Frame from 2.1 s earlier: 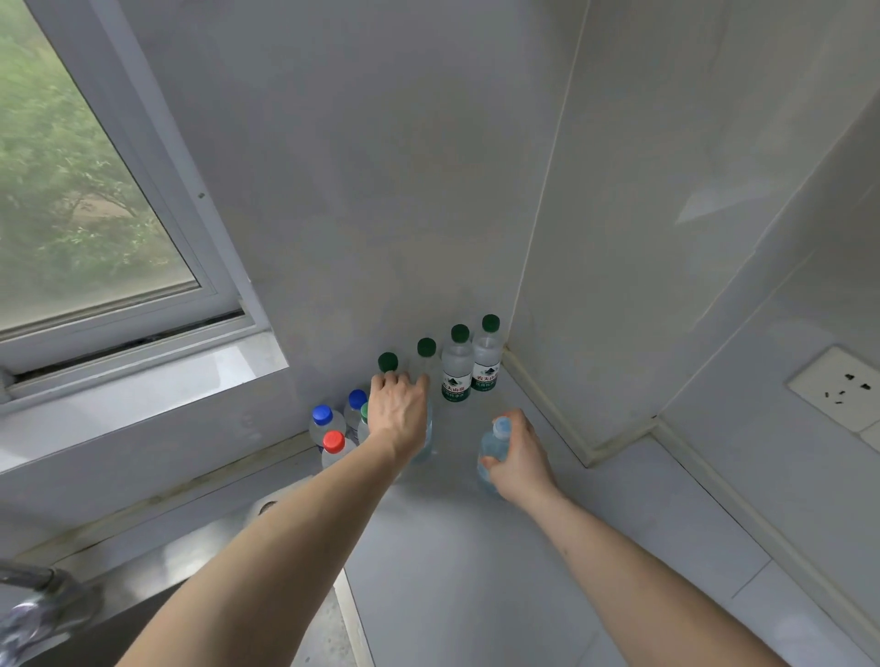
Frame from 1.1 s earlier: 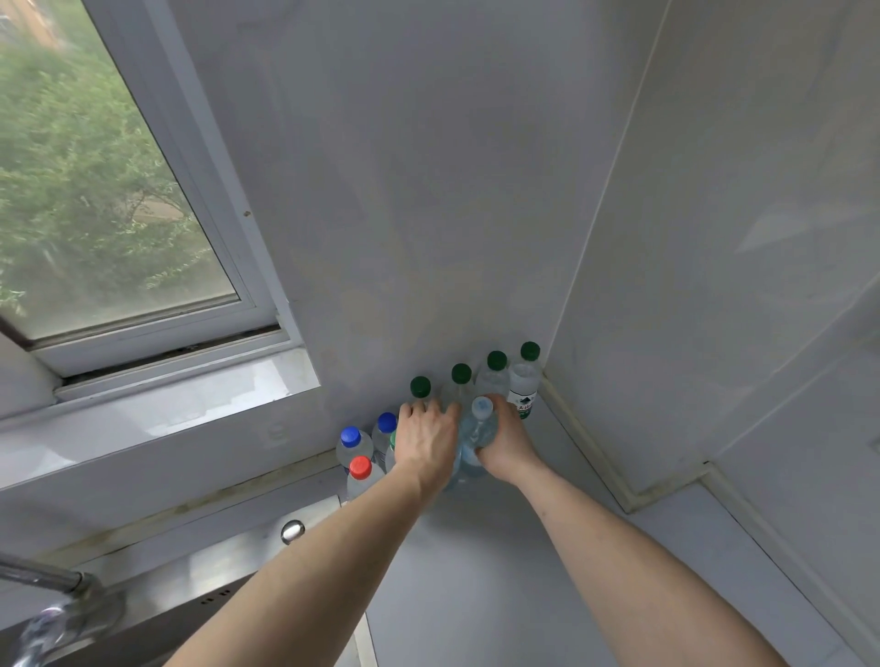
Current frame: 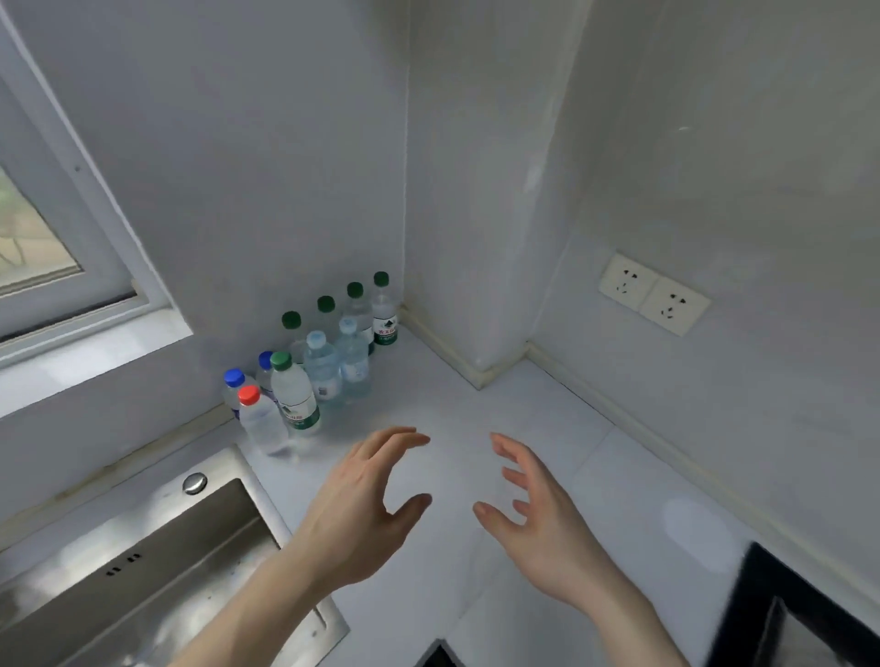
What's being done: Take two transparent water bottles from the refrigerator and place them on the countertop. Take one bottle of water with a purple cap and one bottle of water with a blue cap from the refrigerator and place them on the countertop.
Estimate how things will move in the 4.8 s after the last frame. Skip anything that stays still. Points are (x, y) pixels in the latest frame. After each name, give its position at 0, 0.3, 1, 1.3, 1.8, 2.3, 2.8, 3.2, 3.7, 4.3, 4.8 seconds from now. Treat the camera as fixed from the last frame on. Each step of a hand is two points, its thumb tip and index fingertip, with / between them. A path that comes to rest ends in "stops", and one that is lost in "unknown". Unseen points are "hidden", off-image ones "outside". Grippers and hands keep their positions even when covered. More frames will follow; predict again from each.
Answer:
left hand: (432, 492)/(430, 436) (603, 575)/(621, 515) unknown
right hand: (480, 499)/(493, 434) (674, 622)/(711, 545) unknown

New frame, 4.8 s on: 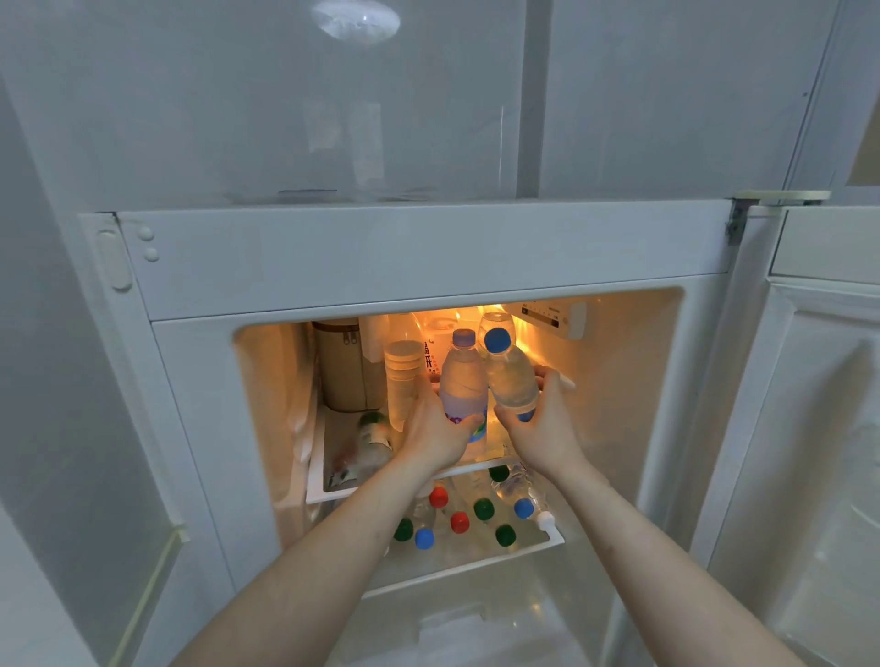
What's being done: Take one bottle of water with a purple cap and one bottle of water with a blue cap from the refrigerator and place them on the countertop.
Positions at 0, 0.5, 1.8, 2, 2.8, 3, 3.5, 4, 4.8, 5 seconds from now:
purple-capped water bottle: (463, 389) (439, 422) outside outside hidden hidden hidden hidden hidden hidden
blue-capped water bottle with blue label: (513, 385) (532, 425) outside outside hidden hidden hidden hidden hidden hidden
left hand: (483, 415)/(449, 382) (470, 449)/(427, 396) outside outside unknown
right hand: (497, 408)/(524, 377) (499, 445)/(526, 408) outside/(410, 647) outside unknown

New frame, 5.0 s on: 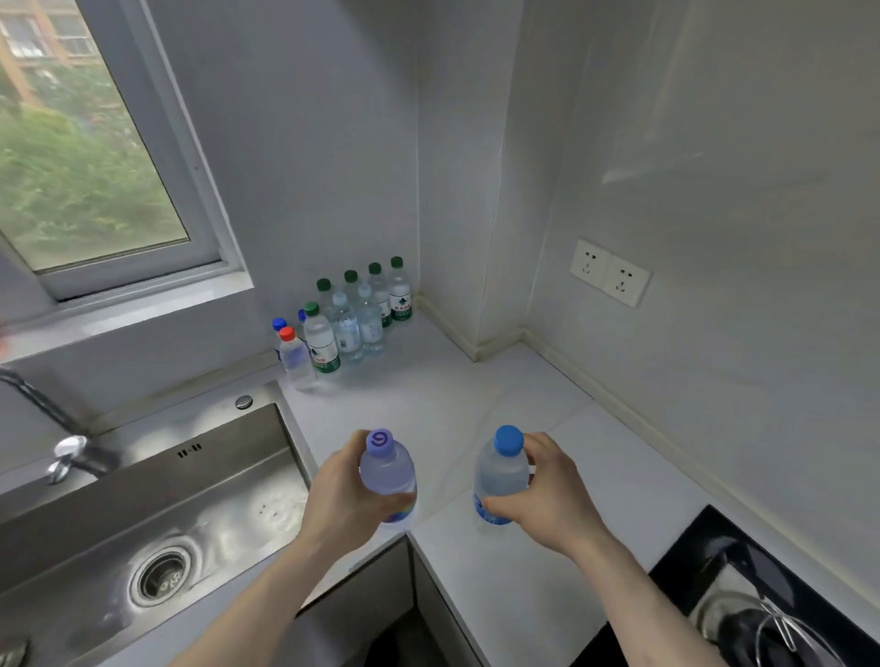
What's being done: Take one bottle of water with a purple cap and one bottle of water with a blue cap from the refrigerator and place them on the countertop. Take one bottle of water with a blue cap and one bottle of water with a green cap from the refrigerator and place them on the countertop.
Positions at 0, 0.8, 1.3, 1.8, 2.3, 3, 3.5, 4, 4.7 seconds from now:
purple-capped water bottle: (388, 474) (360, 424) (363, 411) (381, 377) (401, 335) (396, 317) (393, 305) (387, 310) (387, 310)
blue-capped water bottle with blue label: (500, 477) (434, 425) (421, 410) (422, 376) (427, 348) (421, 304) (412, 293) stops
left hand: (409, 498)/(387, 457) (362, 434)/(353, 408) (359, 412)/(361, 388) (367, 379)/(382, 345) (386, 328)/(402, 309) (390, 296)/(396, 292) (381, 305)/(386, 277) (337, 340)/(341, 310) (409, 381)/(427, 347)
right hand: (490, 505)/(497, 463) (430, 438)/(434, 413) (417, 415)/(422, 393) (415, 379)/(427, 359) (423, 351)/(430, 335) (417, 307)/(420, 295) (409, 299)/(409, 288) (393, 329)/(396, 302) (463, 391)/(467, 352)

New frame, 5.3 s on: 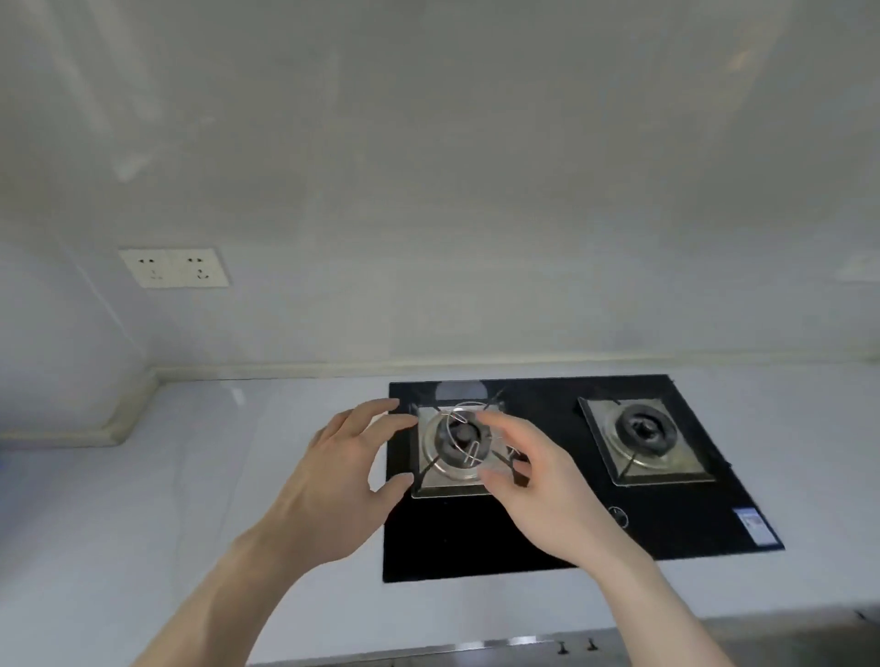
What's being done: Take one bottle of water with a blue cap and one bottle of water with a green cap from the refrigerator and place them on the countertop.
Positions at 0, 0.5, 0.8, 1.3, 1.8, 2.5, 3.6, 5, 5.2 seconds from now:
left hand: (408, 469)/(416, 412) (760, 507)/(792, 452) outside outside outside unknown
right hand: (484, 467)/(473, 412) (878, 556)/outside outside outside unknown

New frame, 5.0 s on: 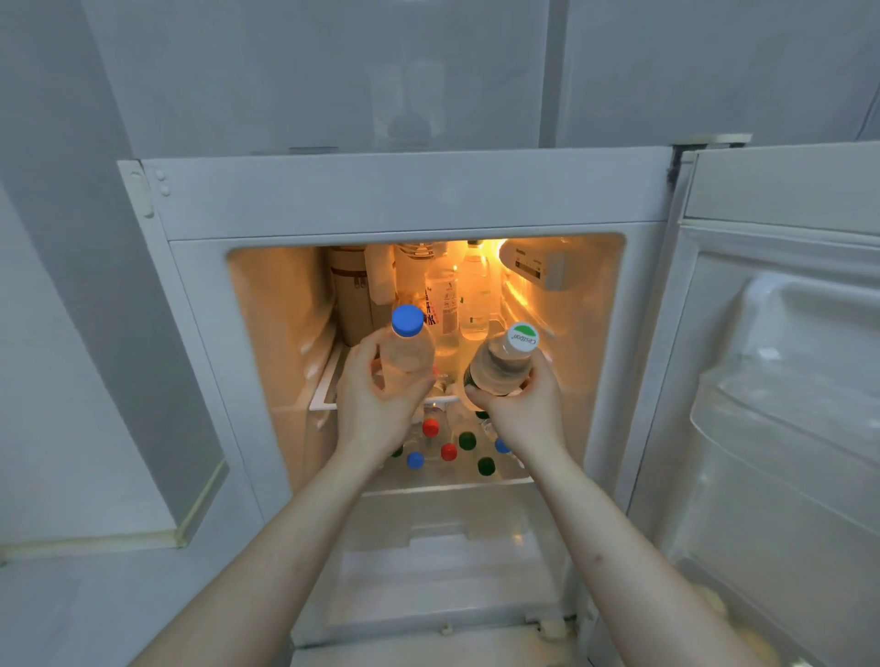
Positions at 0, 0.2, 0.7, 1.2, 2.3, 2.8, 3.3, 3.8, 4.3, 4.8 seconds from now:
blue-capped clear unlabelled water bottle: (406, 358) (401, 401) (316, 628) outside hidden hidden hidden hidden hidden hidden
green-label water bottle with green and white cap: (500, 369) (511, 395) (474, 560) outside hidden hidden hidden hidden hidden hidden
left hand: (433, 374)/(399, 330) (432, 427)/(394, 367) outside/(322, 607) unknown
right hand: (465, 386)/(498, 345) (474, 427)/(508, 372) (451, 641)/(463, 539) outside unknown

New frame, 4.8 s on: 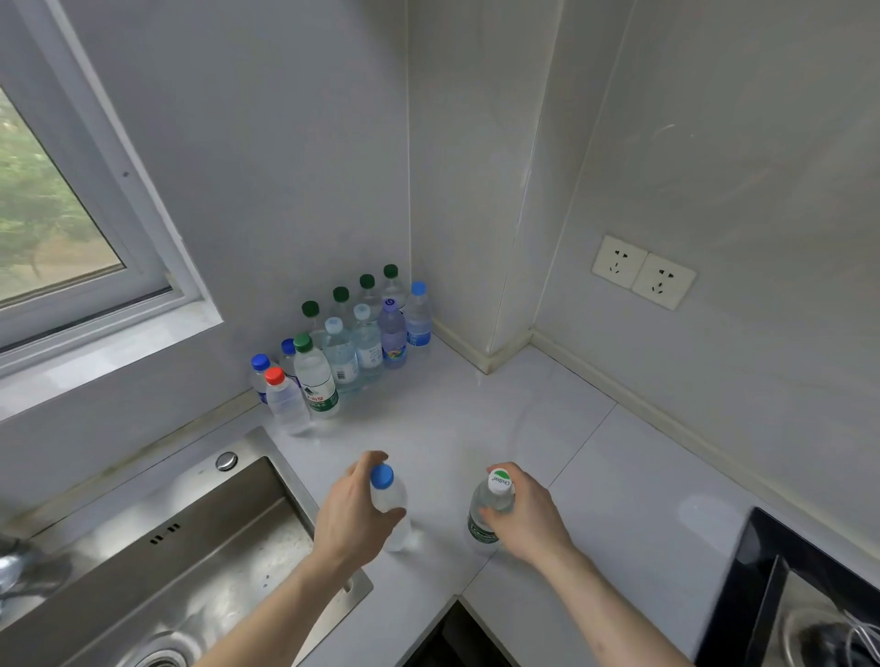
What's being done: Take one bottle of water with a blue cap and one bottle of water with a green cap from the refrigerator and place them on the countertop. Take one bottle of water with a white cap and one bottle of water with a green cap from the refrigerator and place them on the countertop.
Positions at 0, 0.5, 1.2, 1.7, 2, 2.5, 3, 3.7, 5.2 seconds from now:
blue-capped clear unlabelled water bottle: (389, 502) (351, 457) (308, 423) (306, 422) (307, 420) (300, 410) (300, 410) hidden hidden
green-label water bottle with green and white cap: (490, 509) (475, 493) (396, 422) (341, 390) (330, 387) (333, 392) (333, 392) hidden hidden
left hand: (403, 506)/(383, 457) (353, 454)/(343, 412) (303, 412)/(296, 377) (303, 409)/(296, 370) (304, 410)/(295, 368) (306, 415)/(289, 358) (427, 456)/(440, 411) outside unknown
right hand: (485, 508)/(486, 476) (476, 497)/(473, 468) (390, 424)/(393, 401) (333, 395)/(338, 368) (323, 389)/(331, 362) (360, 427)/(367, 376) (505, 469)/(504, 415) outside unknown

